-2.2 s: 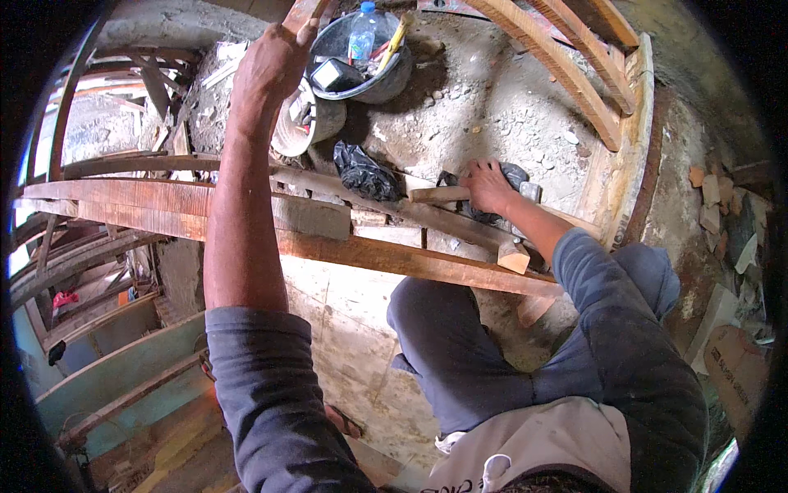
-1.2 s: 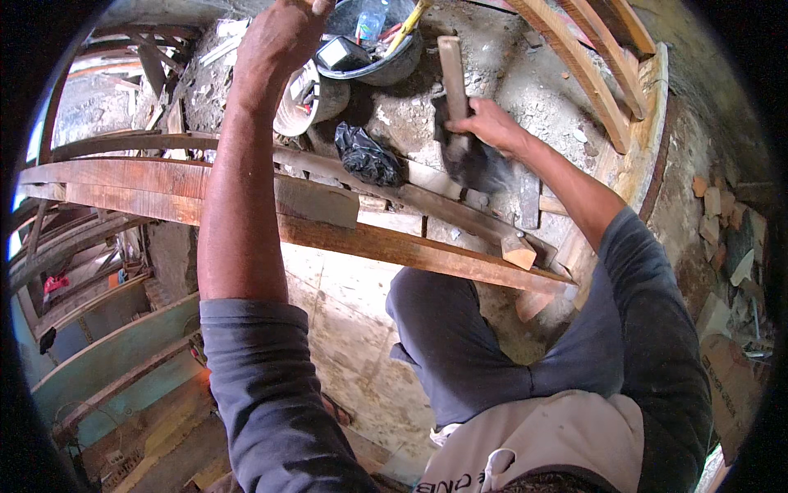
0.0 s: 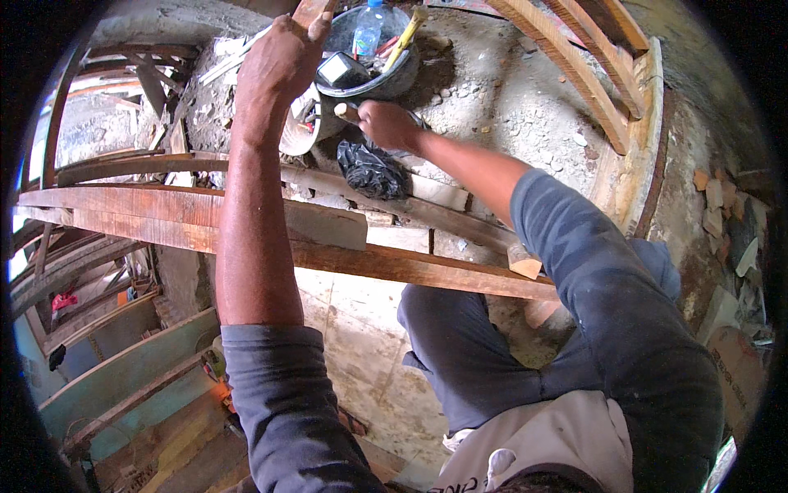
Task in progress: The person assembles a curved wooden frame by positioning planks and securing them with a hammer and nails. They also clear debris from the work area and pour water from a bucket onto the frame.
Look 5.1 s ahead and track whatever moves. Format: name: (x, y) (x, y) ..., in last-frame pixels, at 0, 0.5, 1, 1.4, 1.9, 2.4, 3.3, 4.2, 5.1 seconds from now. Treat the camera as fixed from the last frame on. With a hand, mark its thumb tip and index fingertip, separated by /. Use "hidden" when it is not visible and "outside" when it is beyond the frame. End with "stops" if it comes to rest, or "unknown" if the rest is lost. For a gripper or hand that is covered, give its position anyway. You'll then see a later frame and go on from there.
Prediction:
short sledgehammer with a dusty brown handle: (359, 117) (383, 148) stops
dark grey cloth pouch: (406, 128) (401, 124) (377, 118) (378, 148) (365, 136) (343, 172) (376, 57) (384, 60) (384, 60)
black plastic bag: (371, 170) (371, 151) (373, 160) (345, 156) (330, 150) (314, 175) (336, 19) (342, 47) (342, 47)
short pale wooden plank: (431, 192) (431, 192) (431, 192) (431, 192) (431, 192) (431, 192) (431, 192) (395, 182) (399, 185)
right hand: (363, 130)/(367, 124) (392, 157)/(401, 144) (387, 146)/(392, 144) (360, 126)/(366, 125) (338, 112)/(346, 109) (302, 142)/(314, 150) outside (433, 198)/(438, 185) (439, 206)/(437, 190)

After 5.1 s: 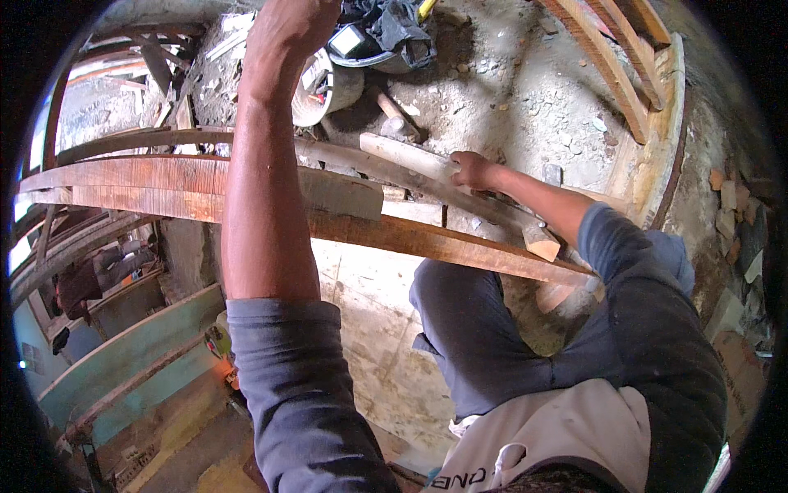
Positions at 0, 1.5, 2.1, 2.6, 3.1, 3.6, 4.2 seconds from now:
short pale wooden plank: (412, 159) hidden hidden hidden hidden (373, 267) (373, 267)
sledgehammer with a light wooden handle: (579, 194) (567, 200) (538, 179) (360, 134) (342, 142) stops
left hand: outside/(314, 2) outside/(312, 0) outside outside/(319, 2) outside/(318, 3) outside (370, 207)/(362, 202)
right hand: (453, 183)/(452, 166) (580, 208)/(578, 191) (560, 190)/(562, 176) (366, 112)/(366, 125) (469, 192)/(473, 203) (464, 252)/(474, 217) (469, 242)/(469, 221)

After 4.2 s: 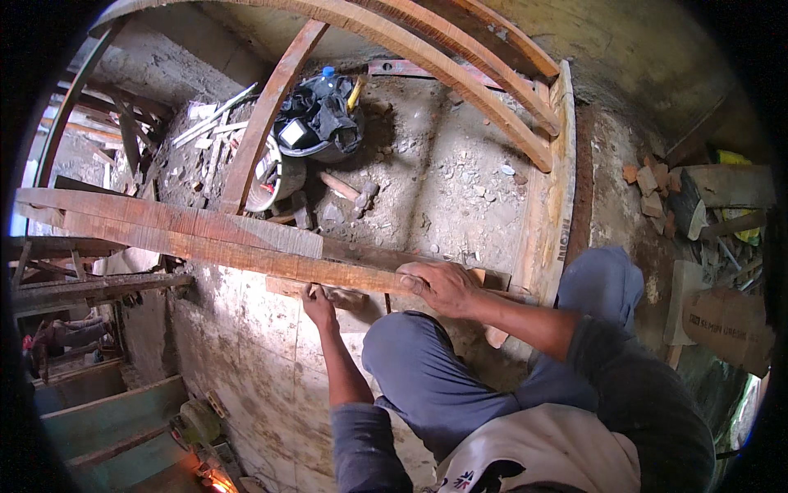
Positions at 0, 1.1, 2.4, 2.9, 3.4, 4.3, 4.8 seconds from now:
pointed metal trowel: hidden (306, 304) (430, 143) (500, 180) (510, 196) (497, 207) (519, 190)
left hand: (319, 287)/(312, 284) (297, 267)/(304, 267) (414, 188)/(404, 182) (267, 105)/(253, 140) (266, 99)/(257, 140) stops
right hand: (402, 283)/(402, 270) (402, 289)/(404, 276) (432, 226)/(427, 229) (483, 205)/(494, 208) (488, 222)/(500, 225) (480, 242)/(489, 240) (502, 206)/(508, 208)

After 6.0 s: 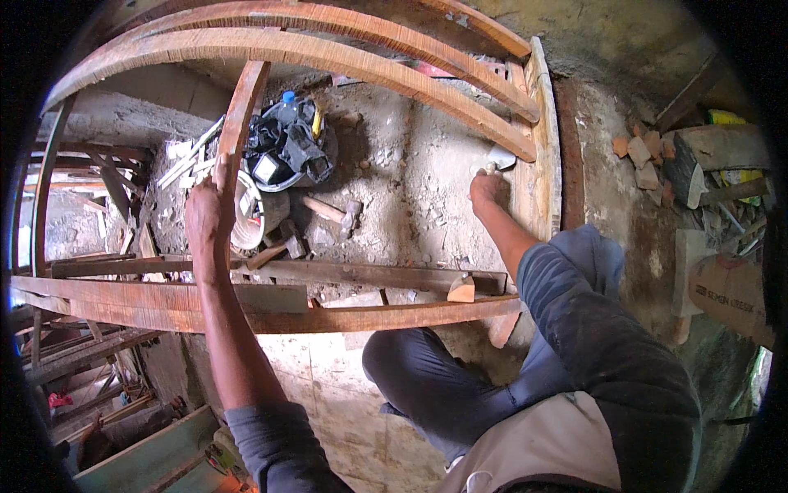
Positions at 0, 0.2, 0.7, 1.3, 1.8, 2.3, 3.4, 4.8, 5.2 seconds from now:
pointed metal trowel: (497, 161) (487, 147) (412, 138) (454, 155) (398, 183) (362, 219) (491, 235) (452, 210) (447, 223)
right hand: (485, 170)/(495, 176) (479, 144)/(484, 147) (416, 161)/(421, 148) (454, 181)/(465, 173) (423, 206)/(424, 190) (373, 232)/(376, 226) (519, 221)/(512, 216) (457, 188)/(454, 186) (453, 199)/(448, 199)

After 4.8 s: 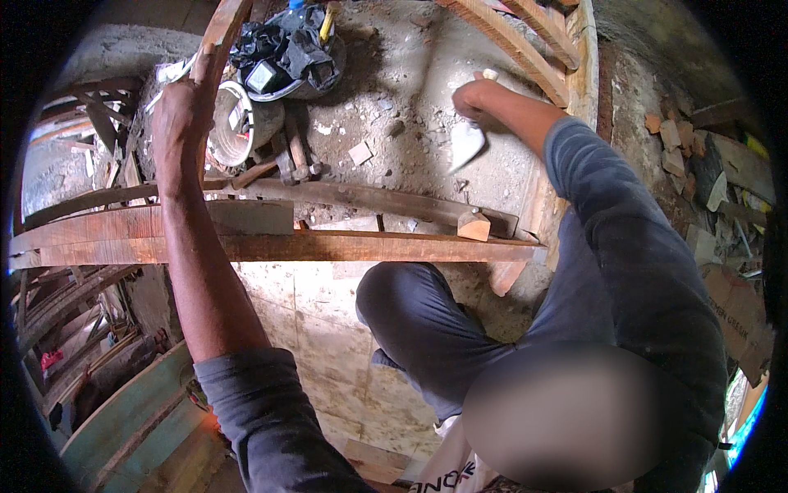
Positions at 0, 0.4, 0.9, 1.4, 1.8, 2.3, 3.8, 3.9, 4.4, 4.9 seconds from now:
pointed metal trowel: (467, 141) (460, 152) (408, 153) (486, 145) (407, 138) (472, 128) (511, 38) (511, 38) (500, 37) (491, 29)
left hand: (217, 48)/(204, 96) (213, 51)/(204, 99) (214, 48)/(204, 98) (214, 50)/(202, 97) (212, 53)/(200, 95) (214, 50)/(205, 96) (205, 60)/(202, 102) stops
right hand: (476, 117)/(472, 115) (470, 128)/(465, 127) (419, 135)/(412, 130) (501, 117)/(495, 118) (448, 144)/(448, 141) (467, 151)/(478, 143) (498, 62)/(503, 67) (499, 56)/(500, 60) (496, 47)/(499, 47) (490, 40)/(499, 40)

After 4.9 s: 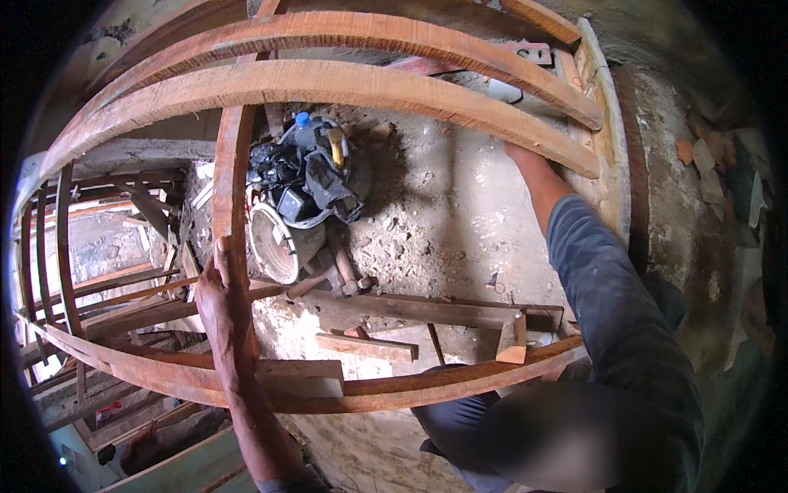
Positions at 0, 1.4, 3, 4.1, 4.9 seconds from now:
pointed metal trowel: (505, 94) (453, 168) (437, 244) stops
red spirit level: (431, 65) (393, 134) (370, 173) (279, 220) (300, 186)
right hand: (507, 109)/(516, 104) (462, 191)/(470, 185) (437, 204)/(440, 208) (359, 254)/(371, 233) (379, 164)/(394, 154)

